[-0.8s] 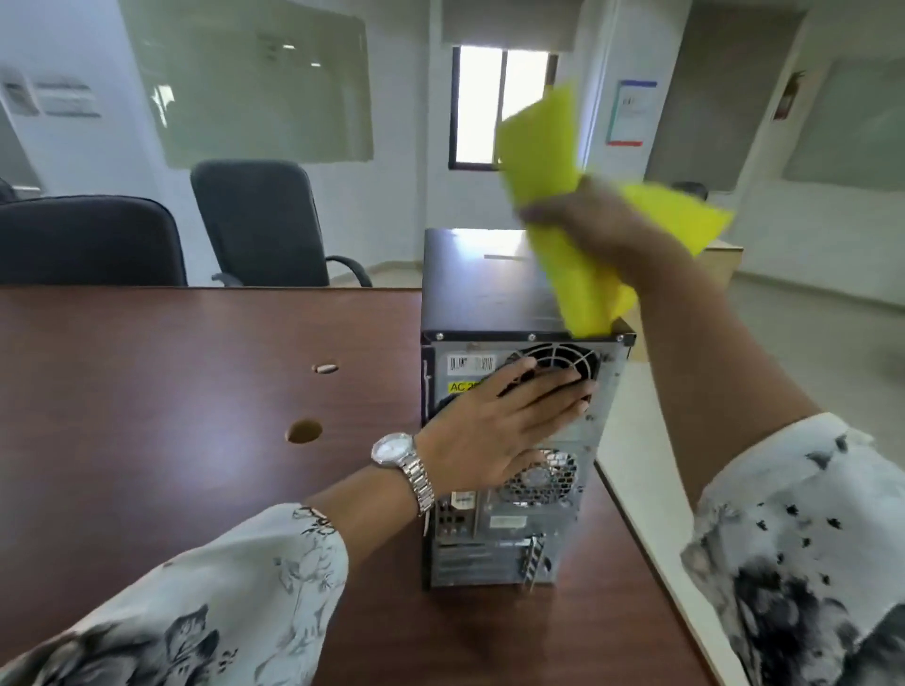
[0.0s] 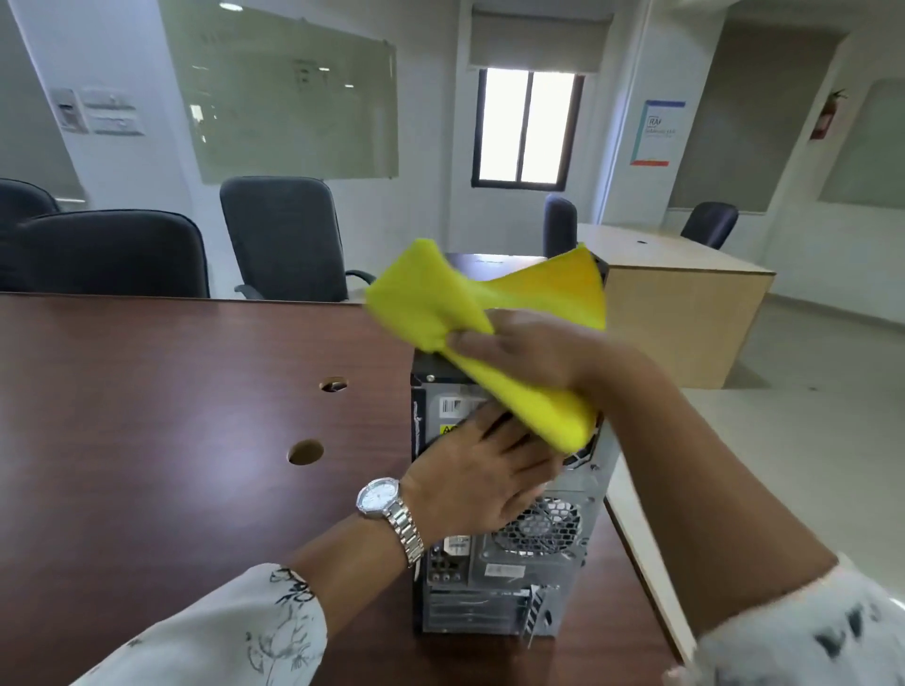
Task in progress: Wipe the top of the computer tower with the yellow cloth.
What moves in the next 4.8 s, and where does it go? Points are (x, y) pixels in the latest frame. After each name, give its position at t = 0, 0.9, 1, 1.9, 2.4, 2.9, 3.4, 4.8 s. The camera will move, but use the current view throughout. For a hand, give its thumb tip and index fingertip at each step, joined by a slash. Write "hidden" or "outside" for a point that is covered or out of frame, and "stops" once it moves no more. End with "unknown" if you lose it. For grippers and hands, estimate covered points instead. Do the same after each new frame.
yellow cloth: (488, 318) (558, 295) (529, 297) (488, 324) (535, 276) (497, 320) (459, 280) (496, 403)
left hand: (548, 470)/(566, 430) (547, 470)/(560, 433) (545, 475)/(559, 435) (546, 474)/(557, 447) (539, 475)/(563, 429) (542, 476)/(561, 438) (538, 473)/(560, 431) (541, 276)/(540, 265)
right hand: (451, 333)/(456, 331) (511, 312)/(533, 302) (494, 319)/(520, 298) (394, 347)/(400, 312) (503, 282)/(525, 271) (445, 345)/(448, 311) (432, 292)/(459, 298) (458, 486)/(420, 426)

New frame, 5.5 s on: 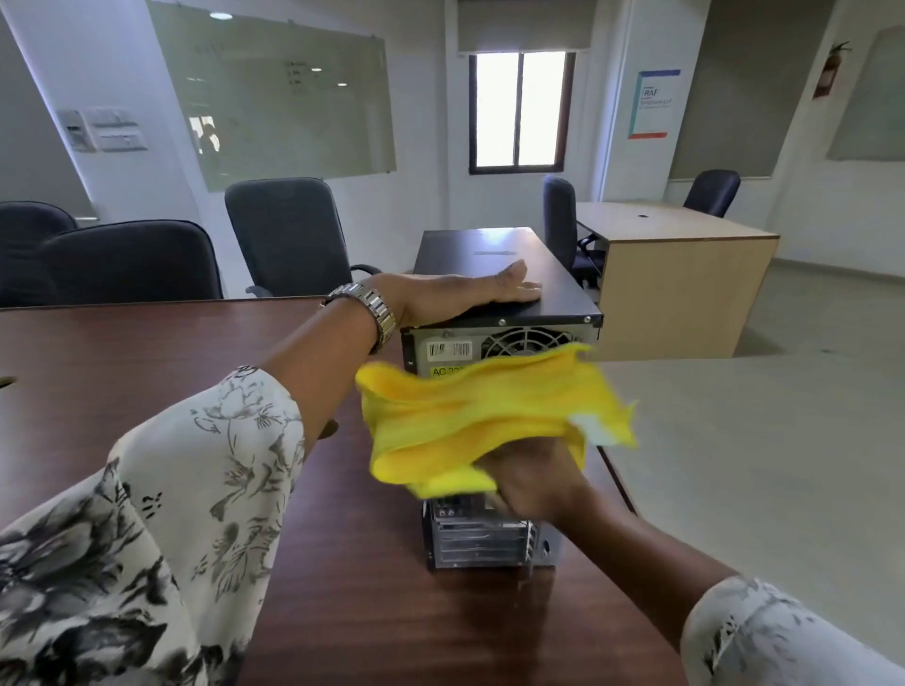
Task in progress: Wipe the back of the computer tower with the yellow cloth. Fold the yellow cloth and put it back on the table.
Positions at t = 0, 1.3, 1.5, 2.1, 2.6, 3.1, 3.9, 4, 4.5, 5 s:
yellow cloth: (488, 414) (488, 539) (474, 433) (498, 566) (486, 567) (431, 408) (483, 374) (496, 331) (391, 262) (297, 462)
left hand: (523, 271)/(542, 292) (521, 320)/(536, 294) (524, 320)/(537, 292) (525, 322)/(540, 296) (520, 329)/(538, 305) (536, 288)/(548, 303) (507, 281)/(525, 301) (484, 273)/(485, 285) (365, 155)/(399, 159) (268, 424)/(301, 377)
right hand: (457, 541)/(423, 491) (541, 541)/(518, 536) (509, 433)/(485, 425) (526, 583)/(528, 564) (511, 581)/(492, 519) (482, 407)/(461, 379) (508, 379)/(516, 354) (541, 325)/(550, 300) (377, 283)/(390, 281) (270, 417)/(285, 385)

